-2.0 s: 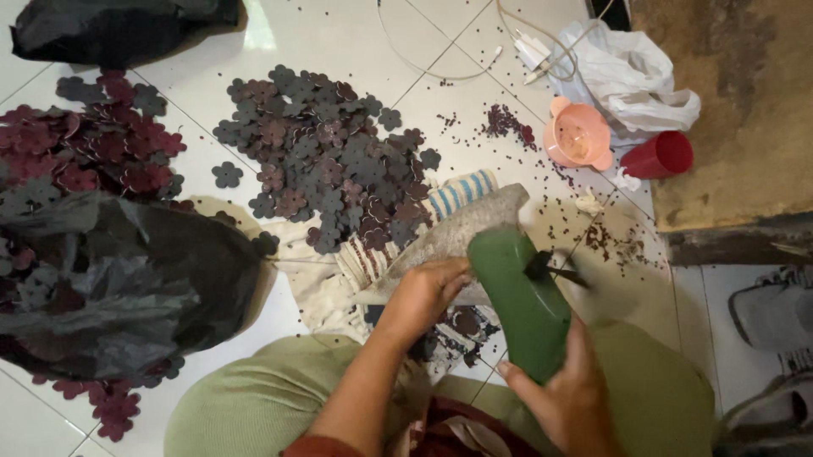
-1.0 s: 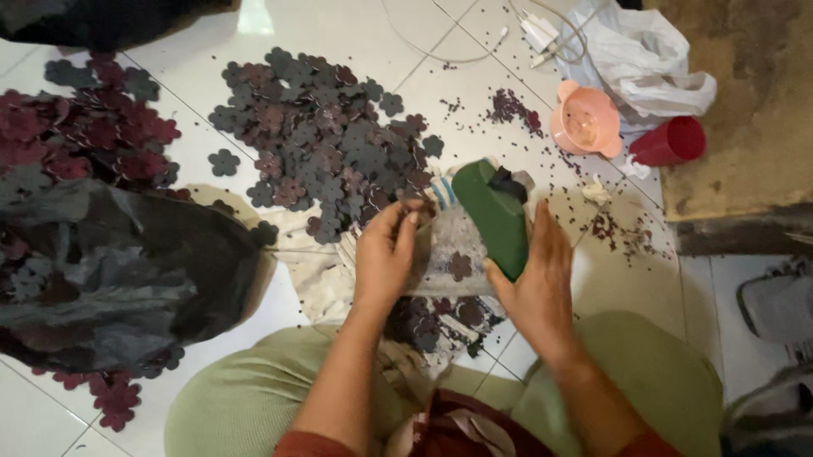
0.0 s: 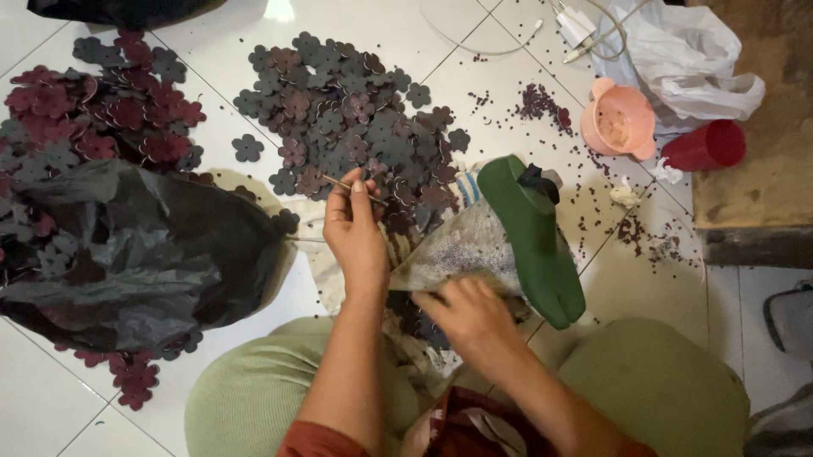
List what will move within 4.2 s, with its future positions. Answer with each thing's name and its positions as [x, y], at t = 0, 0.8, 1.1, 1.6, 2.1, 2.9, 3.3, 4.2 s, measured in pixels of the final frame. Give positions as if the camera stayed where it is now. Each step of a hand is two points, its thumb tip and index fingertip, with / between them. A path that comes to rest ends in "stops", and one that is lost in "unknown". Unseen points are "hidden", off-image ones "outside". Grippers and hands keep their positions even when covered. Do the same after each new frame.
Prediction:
green shoe last: [533, 241] [533, 241] [533, 241] [533, 241] [530, 231] [520, 229] stops
thin metal hole punch: [354, 190] [458, 268] [447, 272] [442, 238] [455, 240] [454, 248] [459, 248] [489, 264]
dark leather flower cutout: hidden [463, 314] [461, 313] [483, 276] [478, 273] [478, 273] [478, 273] hidden
left hand: [358, 182]/[361, 171] [457, 284]/[457, 287] [446, 303]/[449, 294] [450, 260]/[452, 260] [464, 255]/[467, 243] [465, 265]/[465, 258] [470, 265]/[472, 259] [487, 274]/[493, 260]
right hand: [440, 312]/[422, 292] [476, 317]/[473, 307] [479, 321]/[478, 311] [490, 287]/[490, 271] [529, 259]/[570, 221] [517, 259]/[553, 227] [519, 259]/[553, 227] [503, 282]/[556, 222]

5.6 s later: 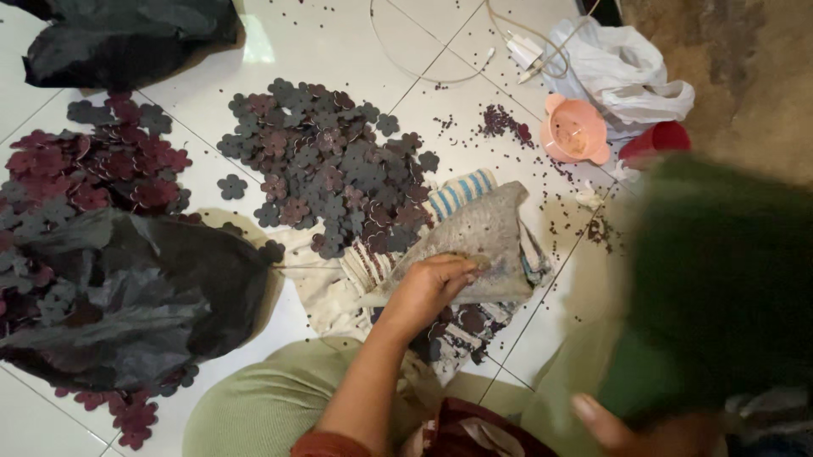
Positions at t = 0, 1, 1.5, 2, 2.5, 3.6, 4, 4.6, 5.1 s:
green shoe last: [718, 298] [522, 298] [697, 331] [502, 242] [501, 251] stops
thin metal hole punch: hidden hidden hidden [463, 260] [464, 268] [362, 214] [404, 227] [422, 226] [422, 226]
left hand: [470, 280]/[475, 267] [468, 282]/[472, 268] [468, 282]/[471, 269] [463, 276]/[468, 265] [472, 279]/[478, 275] [368, 212]/[368, 200] [410, 224]/[413, 217] [430, 240]/[435, 234] [430, 242]/[433, 235]
right hand: [573, 389]/[629, 307] [509, 376]/[552, 299] [519, 366]/[582, 293] [492, 301]/[539, 237] [497, 289]/[504, 273] [440, 348]/[437, 328] [457, 352]/[452, 337] [442, 353]/[442, 340] [436, 369]/[415, 337]

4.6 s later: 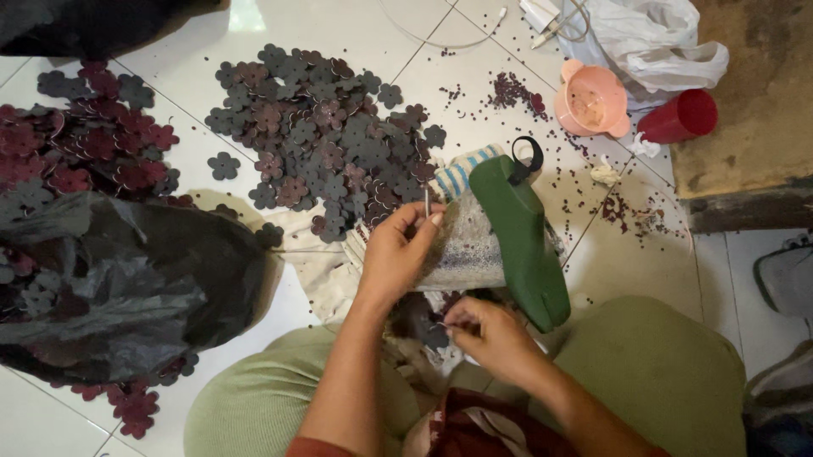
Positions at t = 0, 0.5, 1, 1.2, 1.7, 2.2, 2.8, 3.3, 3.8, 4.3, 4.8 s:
green shoe last: [522, 241] [522, 241] [522, 241] [522, 241] [525, 229] [519, 221] [793, 286] [540, 275] [538, 275] [758, 344] [680, 286]
thin metal hole punch: [428, 204] [428, 205] [429, 216] [442, 227] [455, 239] [481, 252] hidden hidden hidden hidden hidden
left hand: [437, 220]/[441, 213] [437, 221]/[440, 214] [442, 227]/[447, 214] [456, 237]/[462, 229] [466, 251]/[471, 243] [476, 265]/[475, 257] [476, 270]/[490, 251] [472, 275]/[478, 267] [475, 273]/[482, 263] [478, 271]/[487, 258] [482, 272]/[488, 259]
right hand: [449, 336]/[448, 323] [442, 352]/[421, 320] [475, 278]/[481, 251] [507, 262]/[520, 235] [533, 249]/[551, 215] [500, 267]/[549, 217] [611, 315]/[675, 238] [529, 344]/[575, 276] [527, 346]/[571, 289] [578, 334]/[658, 257] [568, 353]/[635, 268]

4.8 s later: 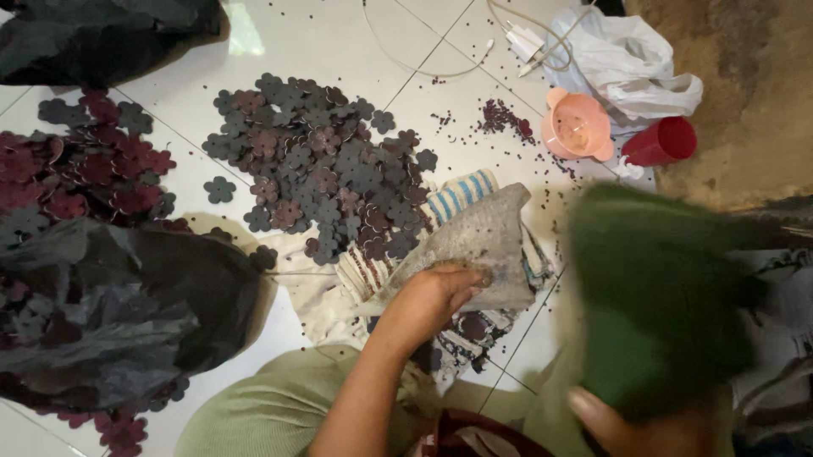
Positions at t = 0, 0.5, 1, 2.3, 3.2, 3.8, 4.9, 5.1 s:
green shoe last: [661, 311] [543, 312] [522, 325] [510, 252] [501, 248] [500, 248] [530, 305] [749, 403]
thin metal hole punch: hidden hidden [396, 222] [361, 219] [447, 260] [459, 267] hidden hidden
left hand: [473, 294]/[479, 281] [463, 286]/[463, 277] [412, 230]/[419, 227] [356, 215]/[358, 199] [458, 271]/[459, 261] [461, 281]/[462, 274] [470, 289]/[475, 277] [472, 286]/[479, 270]
right hand: [557, 376]/[620, 291] [535, 375]/[580, 311] [524, 380]/[556, 311] [438, 378]/[428, 364] [525, 266]/[538, 239] [512, 270]/[532, 236] [525, 376]/[580, 305] [558, 389]/[639, 298]

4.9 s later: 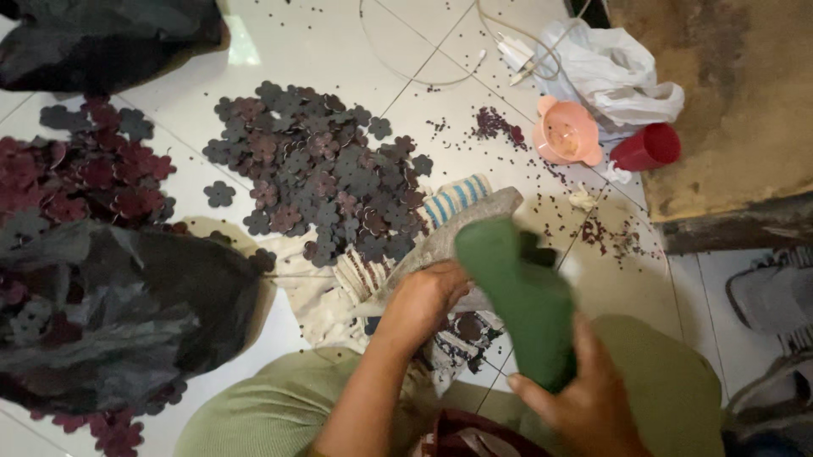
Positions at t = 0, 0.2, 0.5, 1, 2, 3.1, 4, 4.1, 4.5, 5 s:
green shoe last: [523, 302] [725, 379] [509, 302] [500, 295] [492, 259] stops
thin metal hole punch: hidden hidden hidden hidden [448, 266] [345, 216] [411, 242] [425, 269] [430, 285] [448, 276]
dark leather flower cutout: hidden hidden hidden hidden hidden hidden [438, 323] [446, 314] [449, 310] [449, 292]
left hand: [465, 291]/[470, 279] [467, 287]/[474, 272] [463, 291]/[458, 290] [462, 288]/[467, 278] [458, 268]/[462, 264] [346, 214]/[351, 201] [418, 252]/[422, 257] [439, 284]/[435, 281] [442, 303]/[443, 296] [451, 288]/[447, 269]
right hand: [520, 375]/[572, 305] [552, 384]/[627, 295] [506, 375]/[554, 302] [500, 372]/[544, 304] [495, 307]/[507, 286] [415, 348]/[401, 324] [436, 338]/[430, 314] [445, 331]/[443, 311] [441, 357]/[436, 338] [451, 356]/[445, 332]

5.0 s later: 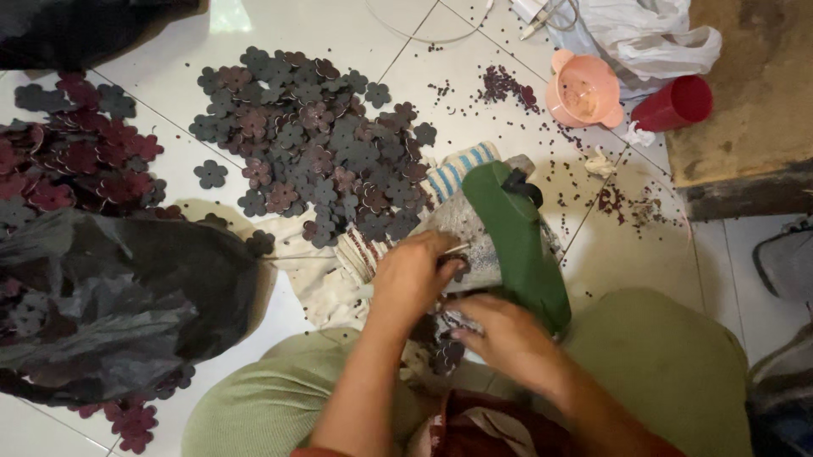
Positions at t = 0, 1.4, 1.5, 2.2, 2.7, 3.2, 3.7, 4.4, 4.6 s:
green shoe last: [518, 244] [508, 235] [507, 236] [509, 231] [747, 347] [560, 265] [509, 286] [521, 259] [516, 221]
left hand: [458, 262]/[454, 243] [464, 254]/[467, 245] [465, 255]/[468, 245] [468, 262]/[474, 248] [472, 266]/[477, 251] [469, 268]/[478, 252] [462, 274]/[449, 276] [465, 273]/[474, 260] [461, 268]/[470, 256]
right hand: [459, 332]/[453, 307] [509, 249]/[539, 213] [500, 256]/[539, 213] [494, 271]/[537, 212] [603, 360]/[634, 286] [551, 332]/[582, 278] [507, 345]/[546, 279] [508, 308]/[547, 251] [505, 265]/[545, 220]

